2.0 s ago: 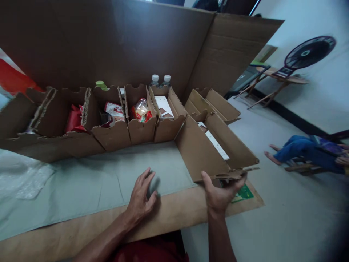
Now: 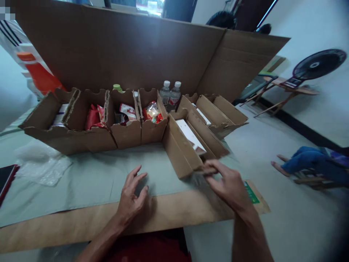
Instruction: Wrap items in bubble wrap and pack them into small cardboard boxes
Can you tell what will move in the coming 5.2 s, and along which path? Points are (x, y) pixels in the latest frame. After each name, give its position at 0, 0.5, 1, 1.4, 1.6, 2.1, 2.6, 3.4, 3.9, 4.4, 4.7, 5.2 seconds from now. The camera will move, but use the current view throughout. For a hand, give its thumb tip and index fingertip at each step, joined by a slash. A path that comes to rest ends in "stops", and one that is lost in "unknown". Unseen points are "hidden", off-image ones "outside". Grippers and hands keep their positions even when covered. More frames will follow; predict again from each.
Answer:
cardboard box with white carton: (192, 144) (205, 174) (160, 155) (162, 155) (159, 156) (155, 155) (155, 155) (158, 141) (152, 142) stops
bubble wrap strip: hidden hidden hidden hidden hidden hidden hidden hidden (29, 149) outside (90, 196) (131, 203)
left hand: (144, 186)/(148, 175) (166, 189)/(162, 168) (133, 178)/(128, 168) (133, 179)/(131, 172) (129, 180)/(127, 177) (128, 179)/(126, 168) (126, 180)/(122, 170) (120, 171)/(115, 156) (34, 166)/(24, 157) outside (75, 187)/(80, 186) (126, 202)/(126, 202)
right hand: (208, 172)/(204, 167) (218, 204)/(223, 185) (195, 152)/(199, 142) (189, 173)/(188, 165) (181, 183)/(181, 176) (166, 173)/(169, 150) (182, 175)/(179, 149) (172, 163)/(174, 157) (157, 184)/(157, 178) unknown

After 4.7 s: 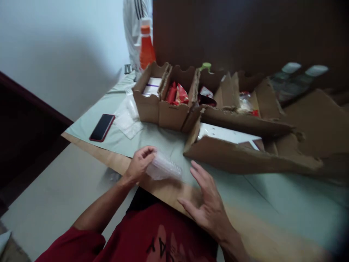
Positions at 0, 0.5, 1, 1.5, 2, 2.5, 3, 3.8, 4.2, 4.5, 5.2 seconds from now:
bubble wrap strip: (164, 166) (193, 193) (193, 190) (204, 184) (204, 183) (204, 184) (172, 184) (168, 160) (168, 160) (165, 159) (163, 164)
left hand: (155, 153)/(155, 153) (188, 189)/(185, 188) (173, 181)/(168, 180) (167, 164)/(164, 147) (176, 175)/(180, 172) (161, 165)/(162, 165) (165, 141)/(173, 132) (157, 172)/(158, 156) (162, 188)/(164, 174) (157, 173)/(160, 167) (160, 188)/(161, 176)
right hand: (185, 191)/(189, 170) (240, 207)/(240, 198) (231, 200)/(231, 192) (262, 210)/(293, 207) (236, 202)/(234, 191) (243, 206)/(242, 202) (173, 232)/(168, 208) (178, 192)/(172, 180) (176, 185)/(168, 181) (176, 176)/(174, 168) (172, 184)/(167, 178)

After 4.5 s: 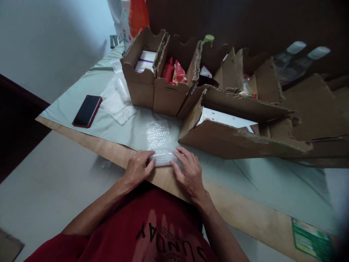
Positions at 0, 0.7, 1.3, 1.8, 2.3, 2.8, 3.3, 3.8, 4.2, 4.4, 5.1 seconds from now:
cardboard box with white carton: (240, 127) (240, 127) (240, 127) (240, 127) (240, 127) (240, 127) (240, 127) (234, 130) (198, 116) (251, 158) (302, 181)
bubble wrap strip: (161, 144) (159, 150) (160, 143) (176, 175) outside (282, 137) (273, 139) (272, 137) (248, 133) (299, 174) (309, 204)
left hand: (152, 158)/(156, 153) (156, 173)/(157, 161) (145, 154)/(144, 147) (167, 174)/(173, 171) (184, 158)/(189, 153) (182, 158)/(185, 156) (182, 154)/(186, 151) (201, 150)/(194, 125) (168, 152)/(157, 124) (190, 174)/(185, 145) (250, 192)/(245, 157)
right hand: (172, 160)/(170, 153) (168, 169)/(163, 163) (166, 153)/(162, 147) (175, 187)/(182, 156) outside (284, 135)/(291, 131) (289, 136)/(288, 136) (254, 162)/(255, 159) (236, 160)/(236, 159) (265, 187)/(268, 183) (277, 206)/(285, 197)

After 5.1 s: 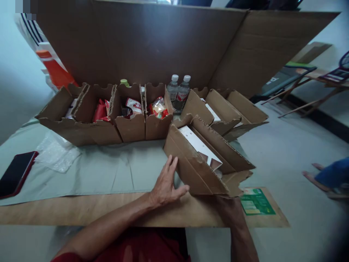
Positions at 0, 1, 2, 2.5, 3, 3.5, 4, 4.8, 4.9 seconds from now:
cardboard box with white carton: (206, 159) (188, 117) (181, 107) stops
cardboard box with biscuit packet: (159, 111) (159, 111) (157, 111) (196, 166) (174, 148) (167, 148) (168, 147) (183, 140) (183, 140)
left hand: (186, 183)/(175, 155) (173, 141)/(172, 135) (148, 179)/(153, 176) (138, 179)/(136, 159) (147, 175)/(142, 157) (144, 169)/(140, 158) (143, 167)/(140, 159) (141, 168)/(140, 154) (122, 172)/(124, 161)
right hand: (207, 185)/(213, 174) (193, 148)/(193, 144) (157, 126)/(155, 118) (235, 202)/(233, 186) (192, 172)/(195, 161) (196, 145)/(196, 146) (194, 151)/(194, 151) unknown

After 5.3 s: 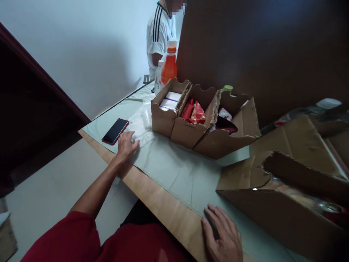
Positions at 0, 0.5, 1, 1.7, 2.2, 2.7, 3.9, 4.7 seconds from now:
bubble wrap strip: (140, 132) (140, 131) (159, 170) (183, 189) (169, 184) (188, 214) (188, 204) (192, 202)
left hand: (138, 141)/(138, 133) (134, 133)/(136, 133) (146, 163)/(137, 167) (157, 182)/(154, 179) (150, 171)/(149, 156) (157, 179)/(160, 179) (163, 178)/(164, 174) (180, 216)/(196, 201)
right hand: (203, 220)/(202, 209) (201, 219)/(200, 209) (174, 193)/(181, 172) (221, 218)/(219, 212) (195, 187)/(191, 175) (220, 217)/(218, 212) (223, 215)/(221, 211) (197, 236)/(192, 223)

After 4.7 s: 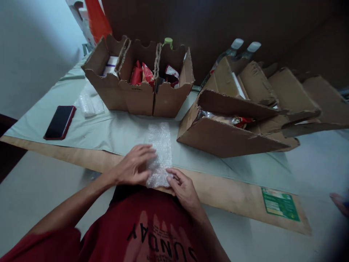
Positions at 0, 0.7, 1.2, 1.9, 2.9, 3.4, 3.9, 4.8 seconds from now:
cardboard box with biscuit packet: (230, 127) (230, 127) (230, 127) (230, 127) (230, 127) (230, 127) (235, 127) (221, 136)
bubble wrap strip: (159, 155) (158, 145) (159, 149) (161, 146) (155, 165) (300, 128) (241, 148) (238, 150)
left hand: (152, 169)/(161, 153) (148, 157)/(151, 143) (149, 160)/(155, 151) (152, 154)/(154, 145) (153, 163)/(149, 150) (181, 149)/(191, 127) (202, 132)/(218, 131) (182, 155)/(173, 132)
right hand: (167, 176)/(164, 170) (165, 166)/(160, 161) (167, 164)/(164, 158) (165, 162)/(161, 156) (163, 172)/(161, 161) (320, 135)/(308, 126) (239, 135)/(250, 144) (231, 160)/(229, 156)

